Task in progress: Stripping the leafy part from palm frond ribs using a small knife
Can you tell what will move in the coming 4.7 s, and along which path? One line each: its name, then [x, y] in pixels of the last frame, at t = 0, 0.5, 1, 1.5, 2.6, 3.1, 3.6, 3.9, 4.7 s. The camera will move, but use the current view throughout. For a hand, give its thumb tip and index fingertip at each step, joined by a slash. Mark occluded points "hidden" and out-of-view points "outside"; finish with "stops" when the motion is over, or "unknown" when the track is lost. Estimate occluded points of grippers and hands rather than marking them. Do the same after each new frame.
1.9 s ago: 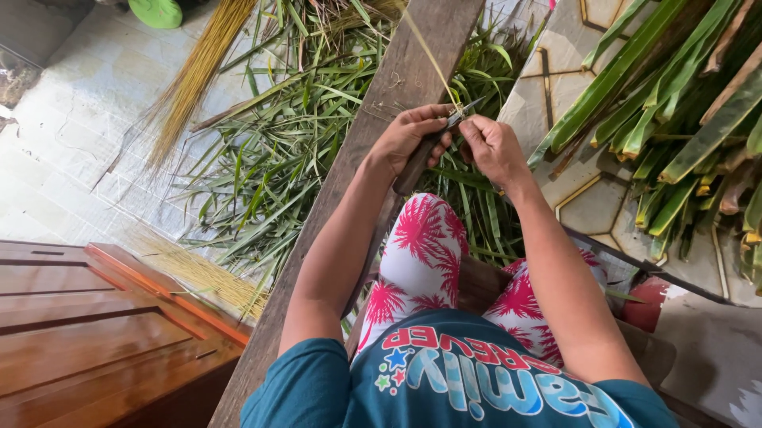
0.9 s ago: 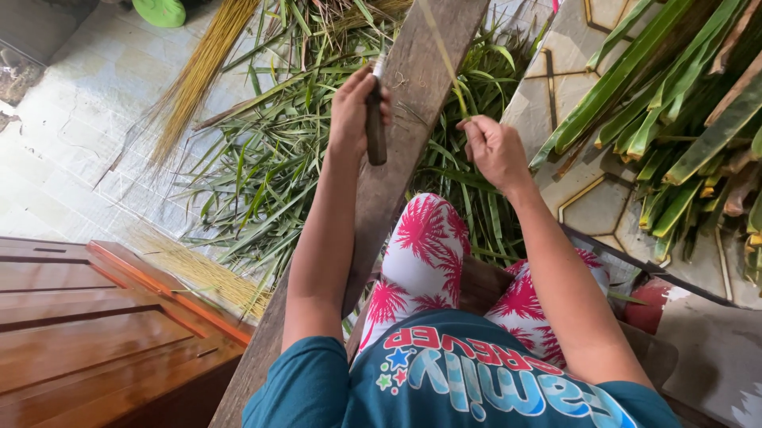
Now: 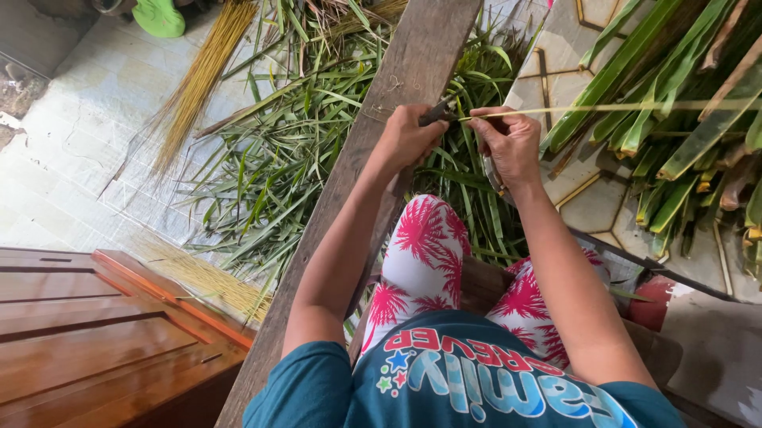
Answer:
small knife with dark wooden handle: [433, 114] [425, 141] [425, 142] [435, 149] [445, 148] [436, 141] [434, 146] [437, 145] [424, 136]
thin yellow palm rib: [619, 107] [623, 152] [608, 216] [575, 249] [520, 196] [516, 206] [507, 215] [503, 217] [524, 237]
left hand: [445, 126]/[441, 137] [442, 115]/[444, 115] [446, 121]/[448, 125] [430, 97]/[451, 121] [451, 132]/[459, 117] [441, 124]/[452, 118] [444, 128]/[456, 121] [448, 128]/[455, 121] [432, 119]/[439, 108]
right hand: [470, 120]/[473, 111] [460, 130]/[464, 115] [495, 150]/[500, 132] [507, 171]/[506, 164] [489, 146]/[483, 144] [477, 163]/[468, 163] [469, 155]/[462, 154] [465, 148]/[465, 146] [469, 152]/[460, 147]

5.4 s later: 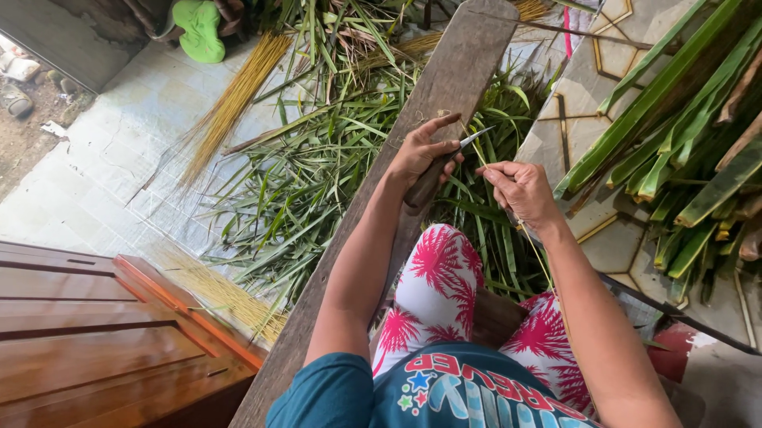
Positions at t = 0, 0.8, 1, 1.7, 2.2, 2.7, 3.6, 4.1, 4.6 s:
small knife with dark wooden handle: [443, 160] [414, 155] [445, 164] [414, 146] [444, 163] [444, 161] [447, 155] [415, 145] [449, 161]
left hand: [455, 145]/[454, 117] [428, 124]/[429, 103] [461, 147]/[455, 106] [419, 114]/[423, 102] [459, 147]/[458, 109] [460, 143]/[457, 107] [457, 140]/[454, 110] [418, 114]/[421, 104] [463, 145]/[458, 101]

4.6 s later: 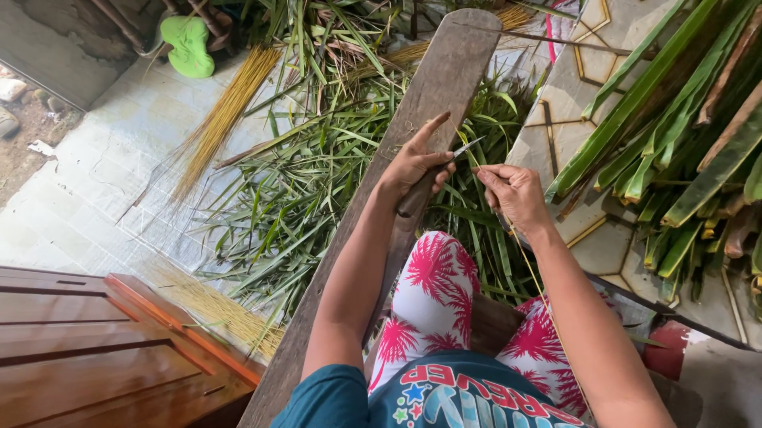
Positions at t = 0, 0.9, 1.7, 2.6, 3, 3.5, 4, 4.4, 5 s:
small knife with dark wooden handle: [437, 170] [422, 158] [431, 168] [405, 164] [432, 173] [402, 156] [438, 173] [426, 169] [403, 163]
left hand: [450, 153]/[444, 111] [428, 135]/[432, 126] [447, 148]/[444, 112] [417, 132]/[419, 106] [447, 152]/[445, 112] [407, 123]/[412, 108] [454, 153]/[450, 109] [440, 144]/[442, 113] [418, 132]/[421, 105]

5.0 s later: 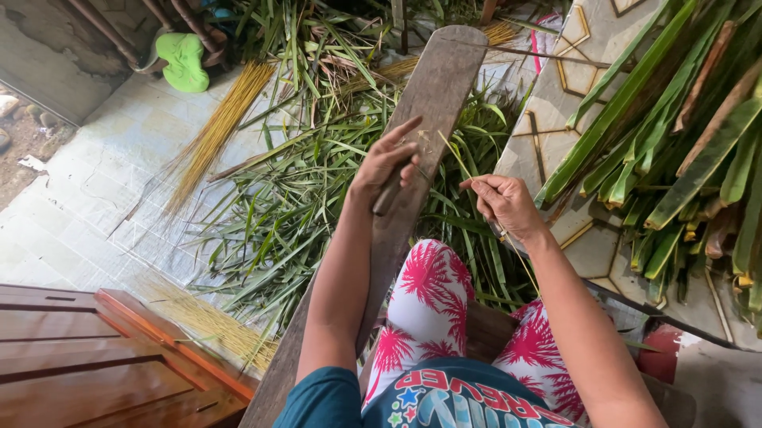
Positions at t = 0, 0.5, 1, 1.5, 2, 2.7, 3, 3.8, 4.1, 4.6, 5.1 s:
small knife with dark wooden handle: [399, 172] [422, 177] [386, 170] [418, 175] [416, 176] [376, 161] [420, 175] [385, 162] [411, 167] [403, 170] [414, 167]
left hand: [413, 143]/[416, 116] [436, 158]/[435, 124] [400, 136]/[405, 117] [430, 155]/[431, 121] [431, 152]/[430, 115] [381, 127]/[385, 112] [434, 154]/[431, 114] [389, 137]/[393, 126] [421, 153]/[419, 123] [417, 158]/[424, 144] [443, 155]/[419, 100]
right hand: [475, 181]/[464, 181] [474, 181]/[465, 179] [469, 184]/[461, 181] [469, 182]/[463, 178] [468, 180]/[463, 175] [465, 186]/[459, 182] [467, 175]/[465, 166] [459, 189]/[456, 179] [456, 193]/[455, 183] [472, 171]/[469, 171] [470, 173]/[469, 173]

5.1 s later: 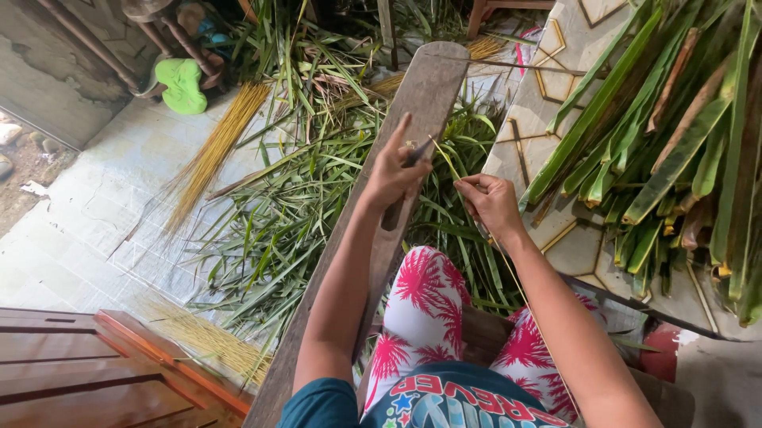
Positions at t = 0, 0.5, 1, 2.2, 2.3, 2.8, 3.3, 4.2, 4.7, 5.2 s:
small knife with dark wooden handle: [405, 178] [407, 191] hidden [204, 371] [207, 365] [308, 227] [555, 174] [442, 154] [397, 215] [430, 241]
long green palm leaflet: hidden hidden hidden hidden hidden hidden [621, 91] [575, 89] [533, 132] [565, 168]
left hand: [431, 166]/[407, 115] [442, 171]/[445, 164] [248, 121]/[245, 118] [187, 330]/[184, 340] [192, 324]/[189, 336] [329, 187]/[326, 181] [562, 179]/[555, 176] [478, 142]/[485, 115] [425, 210]/[427, 185] [446, 208]/[456, 211]
right hand: [458, 183]/[458, 182] [457, 191]/[458, 185] [460, 196]/[461, 194] [460, 196]/[459, 197] [458, 197]/[457, 198] [461, 198]/[459, 201] [470, 197]/[469, 206] [464, 188]/[461, 190] [493, 209]/[479, 188] [492, 253]/[484, 246]

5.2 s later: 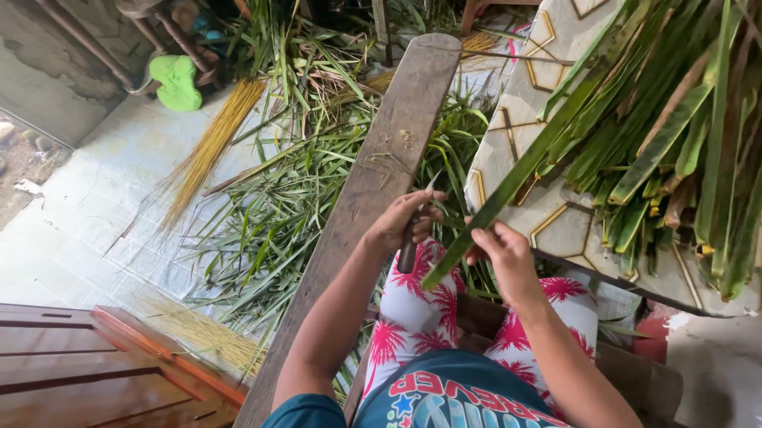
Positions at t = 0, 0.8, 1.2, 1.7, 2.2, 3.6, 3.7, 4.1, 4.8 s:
small knife with dark wooden handle: [416, 224] [427, 209] [400, 187] [396, 195] [409, 199] [418, 179] [418, 180] [417, 180] [439, 202]
long green palm leaflet: [542, 145] [489, 177] [457, 128] [427, 135] [394, 147] [413, 153] [412, 152] [408, 152] [400, 153]
left hand: [430, 190]/[440, 194] [431, 195]/[444, 190] [390, 167]/[404, 156] [407, 173]/[414, 166] [429, 195]/[424, 191] [434, 168]/[428, 169] [433, 170]/[426, 170] [432, 170]/[424, 171] [461, 199]/[457, 201]
right hand: [474, 231]/[467, 225] [377, 281]/[370, 273] [419, 248]/[401, 237] [461, 207]/[456, 198] [453, 215]/[445, 204] [518, 209]/[515, 206] [518, 209]/[518, 200] [521, 208]/[521, 195] [532, 197]/[529, 192]

